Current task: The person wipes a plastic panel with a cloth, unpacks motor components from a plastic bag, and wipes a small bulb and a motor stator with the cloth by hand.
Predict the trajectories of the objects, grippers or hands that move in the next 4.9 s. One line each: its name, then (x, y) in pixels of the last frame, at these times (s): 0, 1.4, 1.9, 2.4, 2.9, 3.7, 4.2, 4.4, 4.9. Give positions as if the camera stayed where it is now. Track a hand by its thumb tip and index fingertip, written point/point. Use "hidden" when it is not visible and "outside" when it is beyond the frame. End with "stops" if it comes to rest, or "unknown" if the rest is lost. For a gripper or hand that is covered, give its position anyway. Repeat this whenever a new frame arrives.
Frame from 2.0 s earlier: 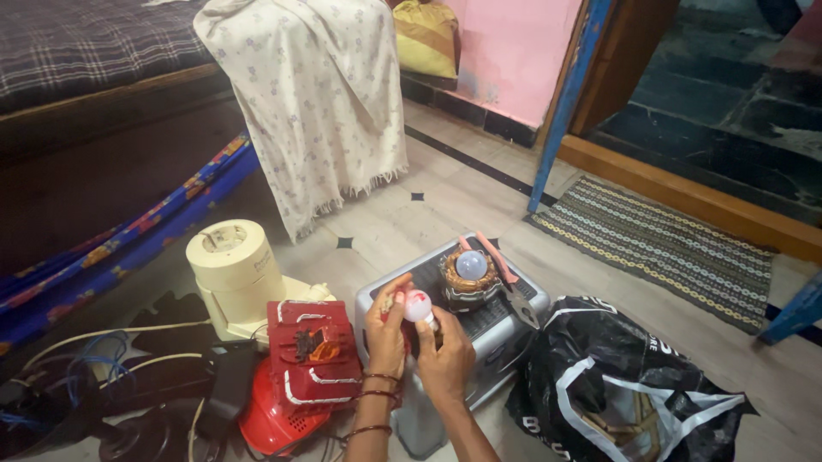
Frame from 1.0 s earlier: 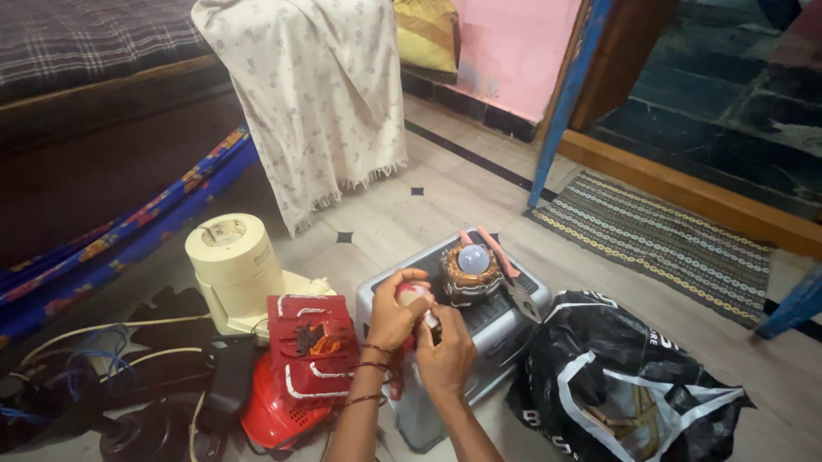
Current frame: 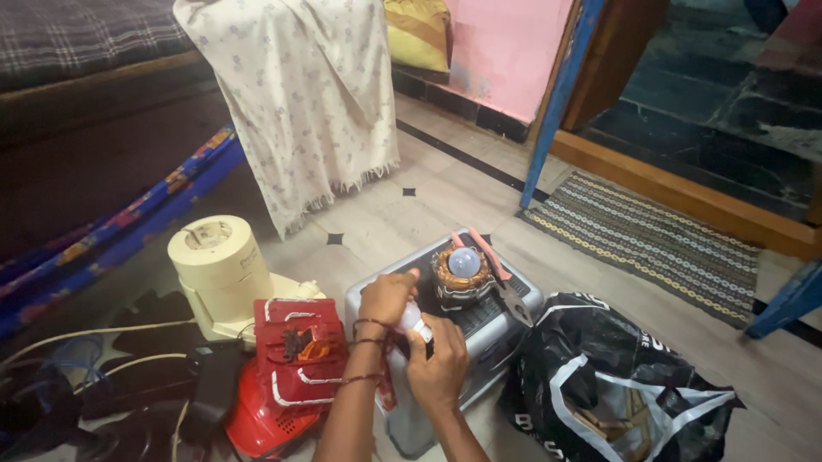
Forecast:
small white bulb: (412, 318) (421, 304) (428, 297) (414, 301) (432, 315) (421, 319) (421, 324) (419, 319) (415, 319)
red cloth: (388, 372) (382, 317) (388, 331) (391, 297) (413, 311) (399, 326) (405, 314) (404, 308) (397, 308)
left hand: (416, 271)/(415, 295) (392, 298)/(425, 290) (438, 322)/(441, 324) (399, 324)/(391, 319) (411, 321)/(403, 299) (405, 327)/(411, 322) (409, 328)/(395, 331) (399, 318)/(401, 330) (397, 307)/(408, 314)
right hand: (414, 331)/(422, 317) (436, 314)/(433, 308) (429, 318)/(445, 299) (425, 325)/(442, 293) (430, 320)/(438, 299) (426, 322)/(435, 297) (423, 319)/(430, 304) (425, 319)/(430, 302) (425, 328)/(428, 301)

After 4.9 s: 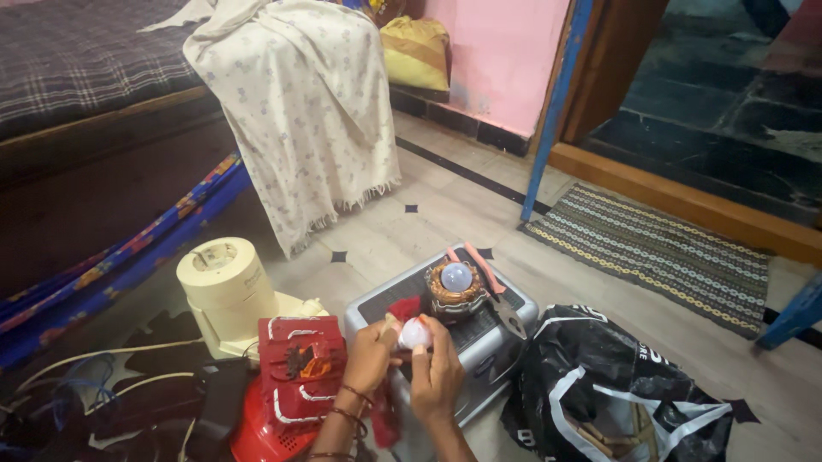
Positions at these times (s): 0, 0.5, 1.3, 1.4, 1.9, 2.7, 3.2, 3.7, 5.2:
small white bulb: (414, 335) (421, 338) (421, 343) (421, 343) (421, 339) (419, 344) (407, 348) (395, 352) (243, 372)
red cloth: (397, 323) (408, 321) (402, 336) (399, 340) (396, 349) (427, 323) (397, 321) (399, 377) (295, 447)
left hand: (396, 322)/(408, 329) (412, 328)/(415, 333) (405, 338)/(410, 346) (401, 335)/(410, 340) (404, 344)/(407, 334) (408, 336)/(412, 335) (384, 328)/(382, 312) (388, 344)/(393, 352) (243, 375)/(245, 398)
right hand: (422, 343)/(425, 316) (426, 339)/(433, 318) (435, 340)/(437, 318) (436, 340)/(434, 319) (441, 339)/(438, 320) (429, 341)/(433, 323) (431, 339)/(430, 324) (428, 340)/(431, 327) (422, 340)/(423, 333)

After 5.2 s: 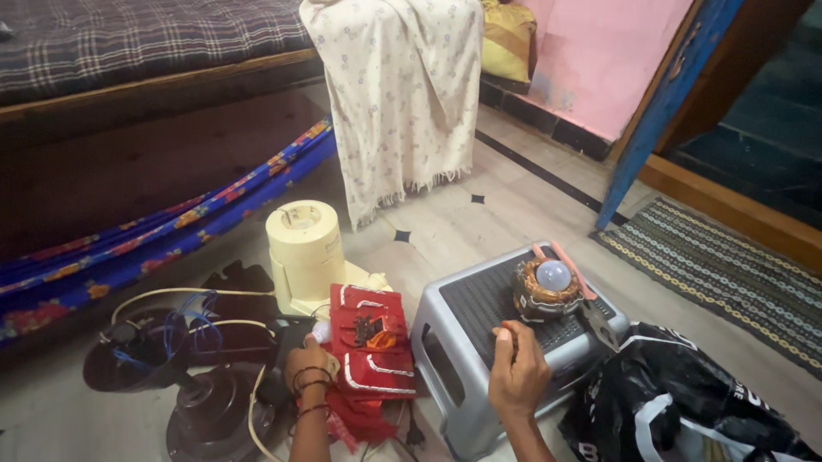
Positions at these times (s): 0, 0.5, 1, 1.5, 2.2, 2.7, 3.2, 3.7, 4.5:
small bluish bulb with metal base: (554, 276) (554, 276) (554, 276) (554, 276) (558, 274) (481, 274) (476, 288) (476, 287) (491, 310)
red cloth: (349, 411) (350, 412) (340, 404) (466, 338) (460, 335) (479, 345) (486, 346) (487, 346) (499, 349)
left hand: (309, 334)/(307, 356) (313, 331)/(307, 352) (312, 332)/(304, 353) (469, 307)/(461, 301) (572, 286)/(560, 257) (473, 256)/(477, 247) (464, 274)/(472, 268) (487, 285)/(474, 269) (485, 284)/(492, 306)
right hand: (507, 331)/(506, 324) (506, 331)/(507, 324) (507, 330)/(506, 322) (502, 340)/(512, 315) (487, 341)/(498, 336) (507, 340)/(508, 323) (520, 343)/(522, 328) (507, 342)/(505, 330) (531, 339)/(543, 331)

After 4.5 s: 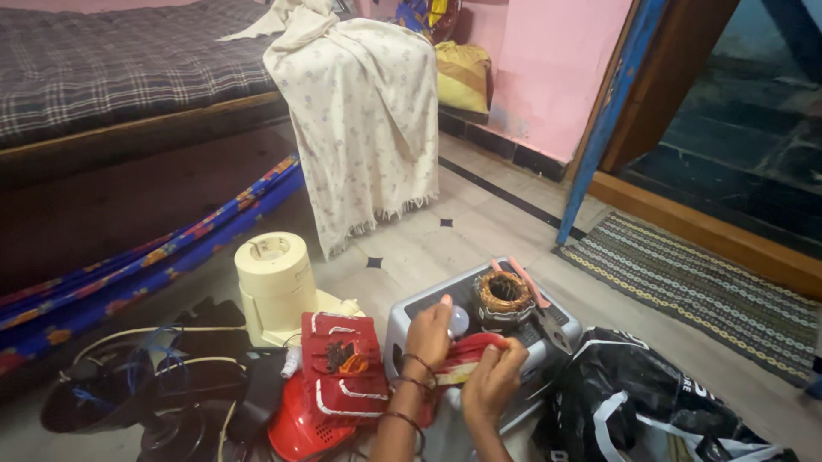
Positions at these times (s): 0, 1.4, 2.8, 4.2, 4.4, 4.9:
small bluish bulb with metal base: (456, 322) (445, 311) hidden (442, 318) stops
red cloth: (465, 358) (456, 311) (433, 329) (448, 368) (444, 358) (443, 326)
left hand: (449, 297)/(458, 319) (433, 294)/(438, 301) (435, 303)/(423, 295) (415, 306)/(412, 299) (420, 302)/(414, 296) (415, 302)/(422, 305)
right hand: (494, 346)/(504, 338) (465, 333)/(464, 303) (443, 302)/(434, 298) (459, 312)/(458, 326) (449, 312)/(450, 296) (438, 320)/(446, 291)

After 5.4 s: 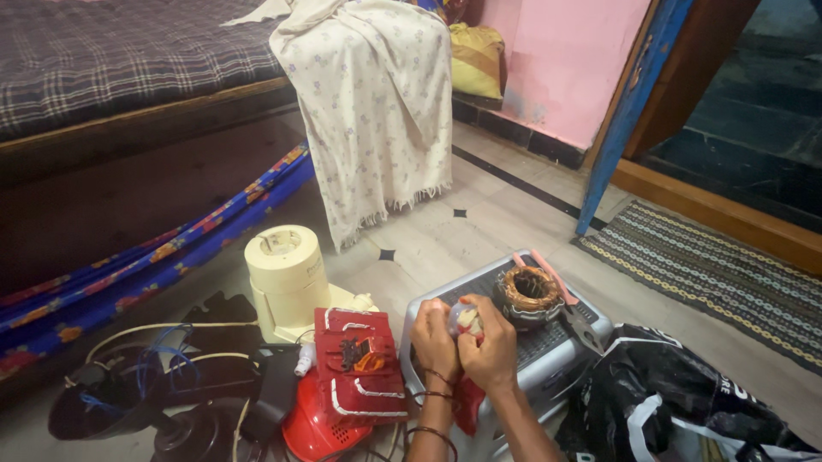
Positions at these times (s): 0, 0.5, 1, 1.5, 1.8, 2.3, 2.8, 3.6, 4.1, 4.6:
red cloth: (469, 341) (467, 339) (475, 340) (448, 329) (475, 321) (468, 384) (471, 398) (463, 393) (465, 391) (465, 385)
left hand: (434, 304)/(446, 311) (437, 299)/(442, 307) (426, 303)/(443, 312) (448, 303)/(446, 313) (445, 305)/(449, 309) (442, 305)/(444, 308) (436, 309)/(437, 308) (459, 305)/(449, 305) (462, 303)/(453, 308) (448, 300)/(449, 306)
right hand: (472, 329)/(467, 296) (457, 321)/(471, 289) (479, 311)/(494, 293) (443, 333)/(459, 291) (477, 309)/(485, 289) (468, 301)/(460, 303) (466, 298)/(472, 322) (453, 313)/(461, 288) (469, 304)/(470, 299) (474, 305)/(479, 318)

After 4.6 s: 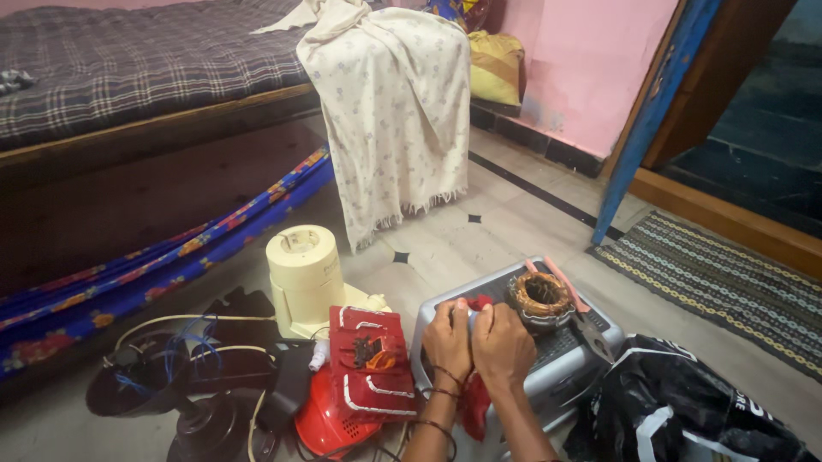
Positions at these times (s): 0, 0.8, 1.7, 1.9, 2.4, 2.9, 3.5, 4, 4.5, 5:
small bluish bulb with metal base: (471, 318) (470, 314) (481, 317) (478, 320) (469, 325) (467, 321) (465, 315) (461, 312) (458, 308) (453, 307)
red cloth: (475, 385) (476, 391) (492, 307) (477, 312) (480, 320) (478, 330) (481, 338) (482, 331) (497, 322) (476, 341)
left hand: (462, 302)/(462, 307) (478, 317)/(465, 302) (490, 324)/(474, 298) (487, 324)/(470, 301) (476, 326)/(467, 300) (473, 325)/(459, 297) (474, 327)/(457, 295) (467, 322)/(452, 293) (468, 311)/(445, 291) (464, 312)/(450, 297)
right hand: (487, 308)/(491, 320) (483, 313)/(481, 293) (506, 310)/(511, 302) (489, 316)/(485, 311) (483, 311)/(485, 304) (475, 322)/(476, 309) (489, 312)/(485, 303) (478, 319)/(482, 308) (524, 309)/(529, 298) (481, 322)/(477, 306)

